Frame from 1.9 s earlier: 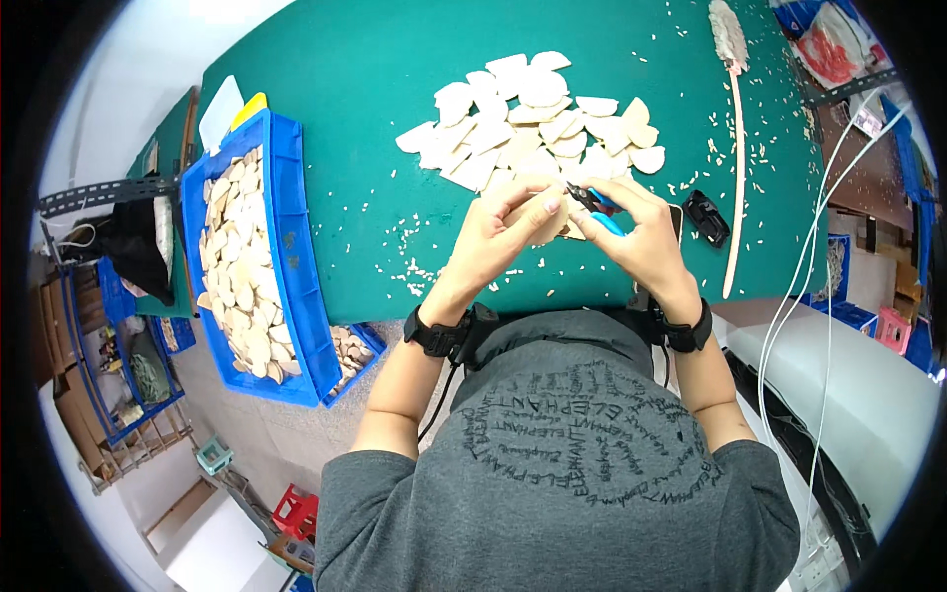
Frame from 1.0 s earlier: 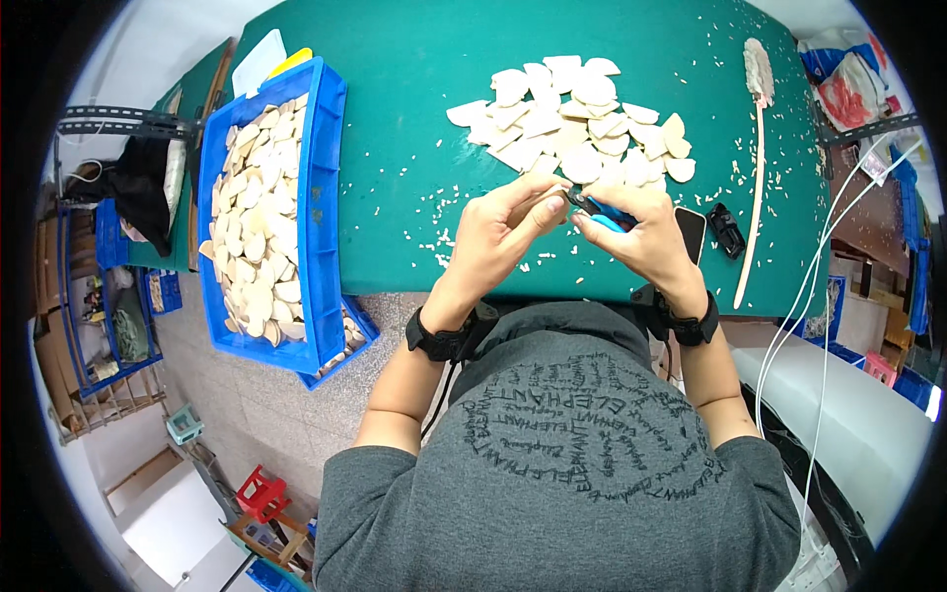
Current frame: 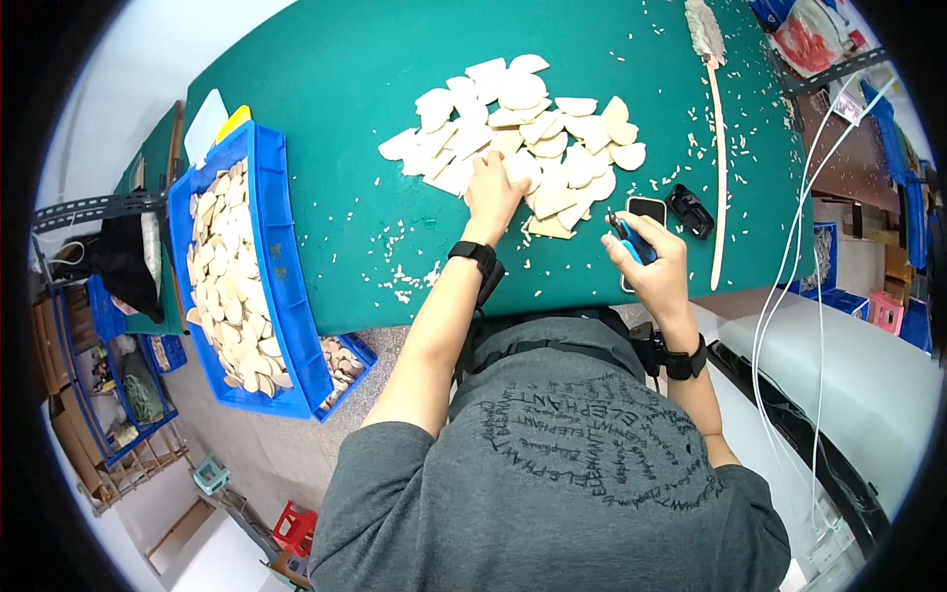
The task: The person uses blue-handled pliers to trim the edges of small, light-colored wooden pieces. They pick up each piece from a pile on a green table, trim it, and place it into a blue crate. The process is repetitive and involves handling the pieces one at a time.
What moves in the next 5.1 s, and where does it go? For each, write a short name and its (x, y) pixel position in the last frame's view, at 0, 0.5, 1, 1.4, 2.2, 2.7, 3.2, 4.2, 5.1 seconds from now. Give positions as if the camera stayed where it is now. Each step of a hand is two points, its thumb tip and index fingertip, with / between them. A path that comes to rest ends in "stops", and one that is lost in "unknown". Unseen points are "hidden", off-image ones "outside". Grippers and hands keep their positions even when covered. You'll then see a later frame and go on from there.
blue-handled pliers: (629, 238) (567, 214) (533, 228) (510, 239) (631, 226) (613, 221) (552, 215) (498, 237) (628, 224)
half-round wooden piece: (496, 163) (508, 222) (465, 235) (445, 246) hidden hidden hidden hidden hidden
half-round wooden piece: hidden hidden hidden hidden hidden (526, 177) (490, 231) (433, 248) hidden
left hand: (523, 176)/(499, 160) (527, 214)/(525, 199) (492, 237)/(490, 215) (466, 247)/(468, 230) (436, 187)/(423, 181) (539, 190)/(528, 166) (510, 220)/(506, 190) (449, 244)/(445, 217) (517, 152)/(494, 133)
right hand: (604, 241)/(615, 218) (550, 232)/(554, 195) (514, 248)/(520, 214) (490, 254)/(499, 227) (604, 226)/(617, 204) (593, 227)/(604, 201) (533, 233)/(537, 194) (477, 255)/(483, 226) (600, 224)/(612, 198)

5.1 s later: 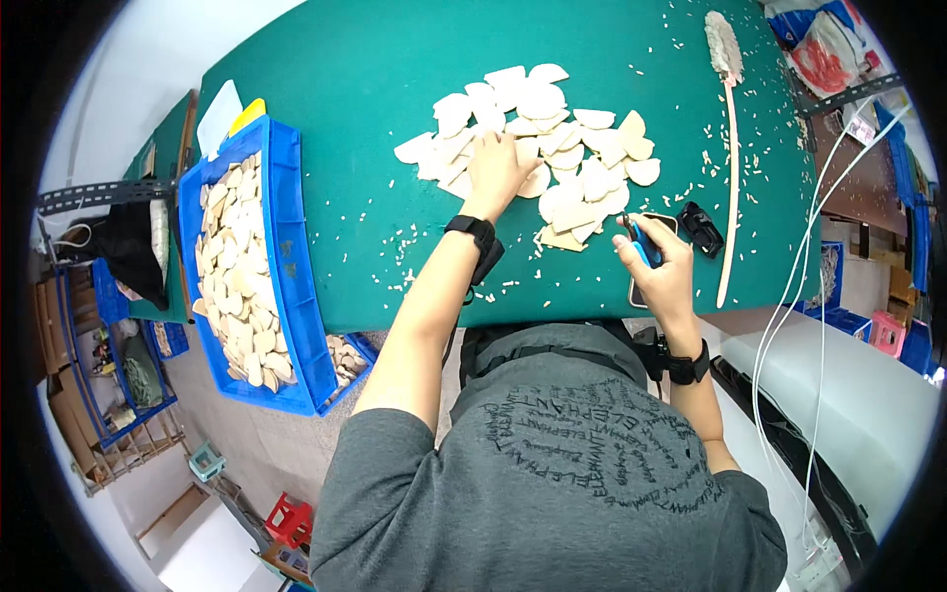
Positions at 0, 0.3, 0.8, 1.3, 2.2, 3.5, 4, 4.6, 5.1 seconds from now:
blue-handled pliers: (642, 243) (634, 238) (563, 232) (545, 245) (606, 229) (559, 240) (543, 245) (587, 217) (625, 240)
half-round wooden piece: (512, 151) (533, 167) (495, 230) (470, 245) hidden hidden hidden hidden hidden
half-round wooden piece: hidden hidden hidden hidden hidden (493, 246) (471, 251) (225, 330) hidden
half-round wooden piece: hidden hidden hidden hidden hidden (491, 176) (491, 176) (491, 176) (496, 157)
left hand: (534, 162)/(512, 140) (546, 173)/(535, 166) (498, 234)/(490, 202) (477, 248)/(463, 218) (292, 247)/(276, 245) (498, 248)/(477, 224) (477, 253)/(457, 232) (237, 300)/(215, 313) (512, 170)/(488, 148)
right hand: (615, 241)/(628, 216) (612, 240)/(623, 217) (538, 248)/(552, 214) (515, 258)/(531, 228) (581, 229)/(584, 209) (533, 255)/(545, 221) (516, 259)/(527, 228) (558, 219)/(563, 200) (599, 240)/(610, 216)

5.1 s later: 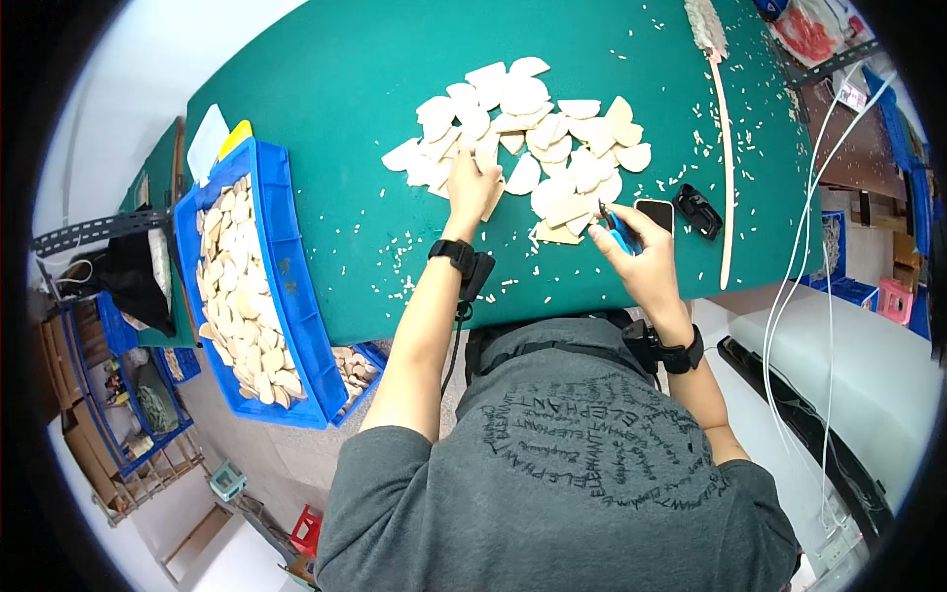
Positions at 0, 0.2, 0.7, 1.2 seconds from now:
blue-handled pliers: (618, 231) (599, 222) (550, 227) (528, 238)
half-round wooden piece: (482, 157) (503, 191) (466, 257) (430, 282)
left hand: (502, 167)/(475, 147) (511, 187)/(511, 174) (493, 238)/(483, 208) (469, 254)/(463, 224)
right hand: (592, 233)/(601, 207) (574, 228)/(582, 204) (522, 245)/(534, 210) (502, 257)/(512, 227)

